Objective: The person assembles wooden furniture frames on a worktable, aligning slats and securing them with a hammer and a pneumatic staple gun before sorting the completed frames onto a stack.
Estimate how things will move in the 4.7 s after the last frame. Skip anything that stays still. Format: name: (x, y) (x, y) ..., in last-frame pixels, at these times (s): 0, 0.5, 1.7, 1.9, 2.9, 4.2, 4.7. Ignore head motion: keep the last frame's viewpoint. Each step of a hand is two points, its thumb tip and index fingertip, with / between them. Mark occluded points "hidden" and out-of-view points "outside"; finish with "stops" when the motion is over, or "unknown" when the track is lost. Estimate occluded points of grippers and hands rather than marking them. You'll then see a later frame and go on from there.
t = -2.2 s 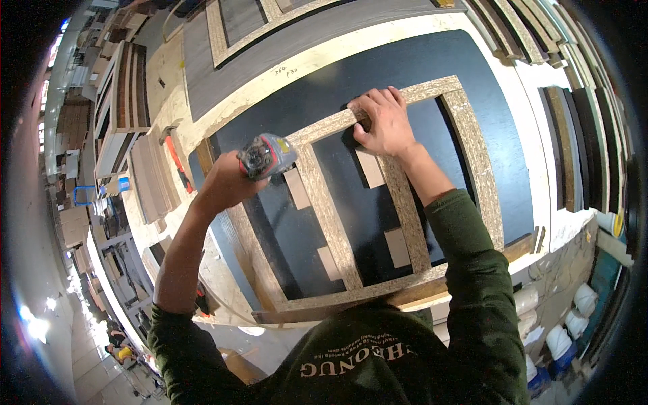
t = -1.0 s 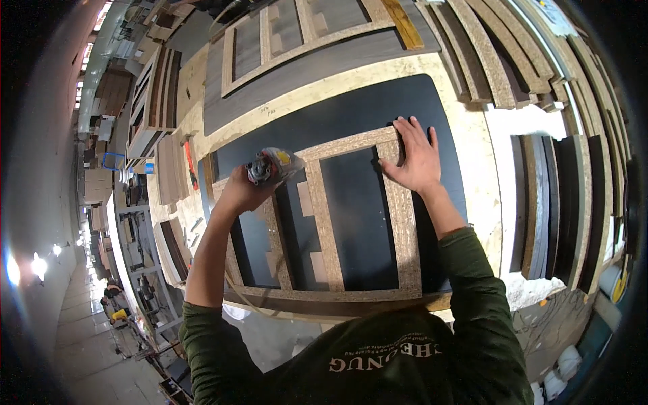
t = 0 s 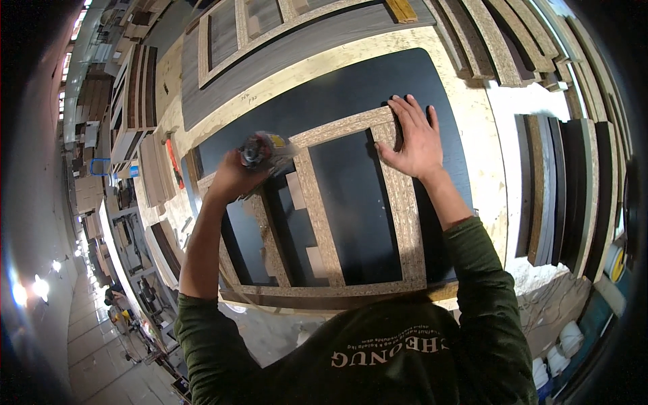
grey pneumatic staple gun: (263, 152) (269, 148) (360, 117) (366, 115) (228, 277) (195, 279) (195, 279)
ladder-shaped wooden frame: (312, 211) (312, 211) (312, 211) (312, 211) (312, 211) (284, 195) (273, 186)
left hand: (262, 167)/(251, 151) (273, 164)/(266, 152) (337, 143)/(338, 126) (344, 141)/(345, 125) (243, 277)/(236, 268) (214, 216)/(200, 215) (177, 224)/(168, 214)

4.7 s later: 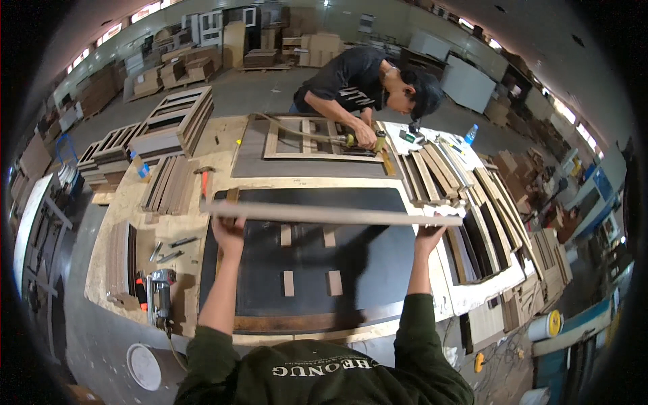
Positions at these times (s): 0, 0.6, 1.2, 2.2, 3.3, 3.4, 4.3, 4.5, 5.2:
ladder-shaped wooden frame: (330, 215) (323, 270) (302, 266) (130, 340) (155, 368) (157, 368) (151, 368) stops
left hand: (236, 211)/(223, 203) (228, 295)/(224, 291) (211, 285)/(213, 281) (185, 394)/(186, 387) (179, 398)/(182, 403) (180, 397)/(183, 403) (179, 378)/(174, 374) (222, 350)/(219, 342) (367, 310)/(370, 299)
right hand: (444, 219)/(441, 214) (441, 302)/(417, 280) (413, 282)/(398, 279) (147, 313)/(135, 285) (174, 346)/(178, 347) (180, 347)/(184, 349) (206, 351)/(202, 347) (300, 321)/(291, 314) (449, 299)/(449, 297)

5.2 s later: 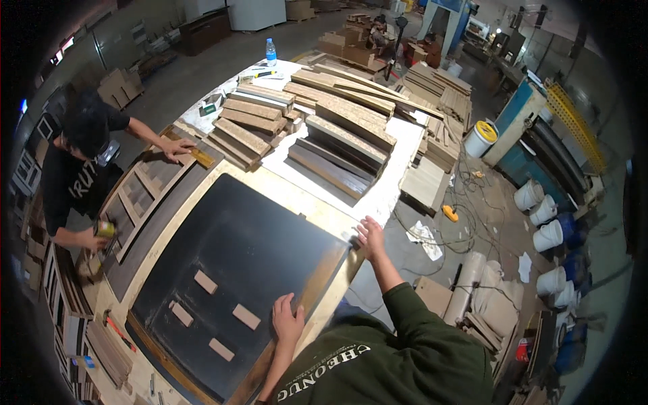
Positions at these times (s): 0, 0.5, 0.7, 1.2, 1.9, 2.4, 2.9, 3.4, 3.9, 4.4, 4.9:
short particleboard slat: (326, 178) (326, 178) (314, 181) (309, 174) (240, 274) (197, 305) (168, 345) (192, 316) (217, 301) stops
short particleboard slat: (331, 170) (331, 170) (322, 175) (316, 167) (256, 266) (248, 230) (251, 251) (242, 259) (235, 276) (230, 271) (231, 270)
left hand: (299, 307)/(292, 297) (300, 292)/(290, 283) (299, 292)/(290, 284) (300, 290)/(290, 284) (272, 282)/(259, 284) (228, 312)/(197, 317) (201, 356)/(172, 359) (224, 337)/(193, 332) (208, 371)/(188, 370) outside outside
right hand: (364, 222)/(363, 217) (357, 193)/(356, 194) (343, 200)/(343, 201) (333, 197)/(340, 175) (293, 281)/(285, 271) (283, 255)/(277, 240) (289, 281)/(275, 260) (279, 285)/(271, 272) (270, 295)/(261, 281) (265, 287)/(258, 274) (265, 287)/(260, 272)

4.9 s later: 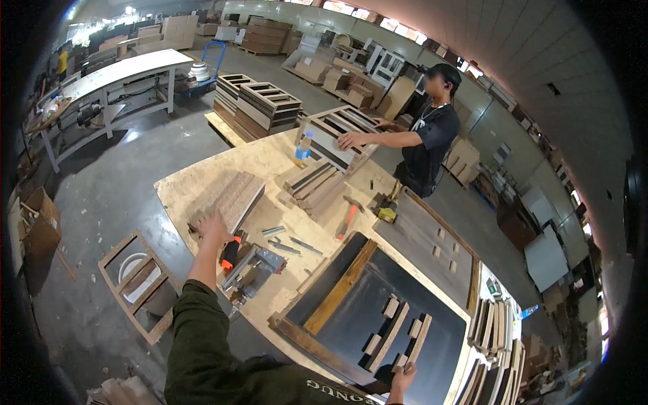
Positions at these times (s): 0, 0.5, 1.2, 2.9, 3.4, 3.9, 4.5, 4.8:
short particleboard slat: (235, 202) (295, 229) (356, 310) (413, 327) stops
short white-edged particleboard slat: (244, 207) (302, 233) (421, 359) (444, 369) stops
long particleboard slat: hidden hidden hidden outside outside outside (504, 376) (497, 377)
left hand: (232, 239)/(214, 209) (275, 294)/(270, 258) (337, 341)/(338, 316) (408, 400)/(417, 392) outside/(429, 392) (426, 404)/(432, 397) outside/(437, 399) (428, 404)/(432, 396)
right hand: (400, 369)/(411, 364) (387, 337)/(397, 324) (412, 362)/(421, 358) outside outside outside outside outside

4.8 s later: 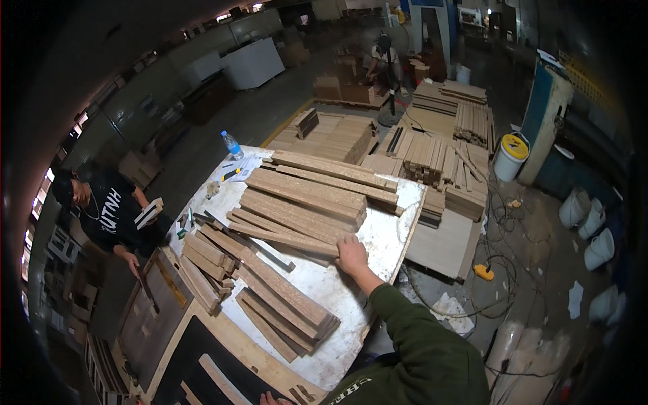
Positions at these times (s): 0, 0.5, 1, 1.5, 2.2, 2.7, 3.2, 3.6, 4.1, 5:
long particleboard slat: hidden hidden hidden hidden (281, 238) (281, 235) (320, 259) (328, 262) (370, 244) (211, 389)
long particleboard slat: (286, 239) (284, 243) (283, 234) (285, 236) (283, 235) (285, 231) (319, 255) (334, 259) (375, 268) (241, 372)
left hand: (280, 399)/(269, 393) (284, 401)/(274, 395) (280, 399)/(270, 394) (279, 399)/(270, 394) (280, 398)/(271, 394) (281, 398)/(272, 394) (278, 398)/(270, 394) (281, 398)/(272, 394) (289, 400)/(270, 393) outside
right hand: (338, 258)/(341, 246) (342, 256)/(340, 248) (338, 260)/(339, 254) (327, 271)/(344, 253) (324, 285)/(331, 262) (321, 273)/(327, 260) (364, 291)/(372, 274) (382, 304)/(392, 288) (394, 351)/(406, 328) outside

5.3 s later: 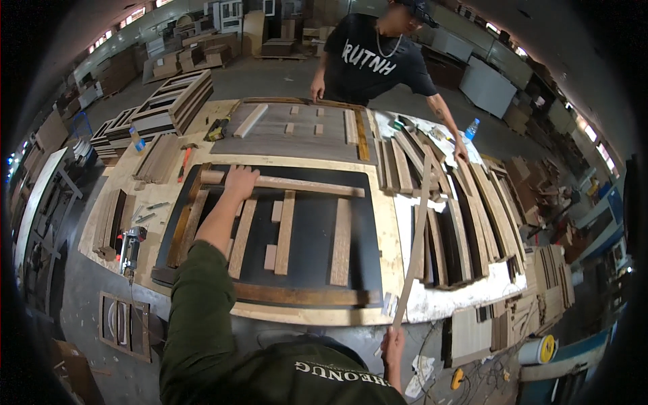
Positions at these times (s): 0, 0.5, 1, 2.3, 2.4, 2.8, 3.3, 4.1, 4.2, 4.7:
short particleboard slat: (192, 225) (192, 225) (192, 225) (198, 211) (204, 213) (201, 219) (206, 218) (197, 233) (201, 231) (205, 228)
long particleboard slat: (416, 243) (319, 233) (245, 291) (261, 287) (261, 288) (255, 285) (256, 282) (285, 289) (286, 290) (255, 281)
left hand: (251, 182)/(253, 177) (243, 207)/(241, 177) (191, 288)/(188, 271) (210, 230)/(207, 217) (213, 234)/(213, 214) (206, 249)/(209, 229) (210, 236)/(209, 215) (210, 212)/(214, 194) (211, 212)/(216, 193) (189, 232)/(182, 215)
right hand: (392, 327)/(387, 332) (365, 316)/(373, 311) (334, 308)/(335, 294) (333, 293)/(336, 281) (334, 294)/(336, 281) (322, 290)/(327, 273) (199, 282)/(200, 252) (195, 285)/(194, 257) (196, 284)/(195, 256) (205, 279)/(203, 254)

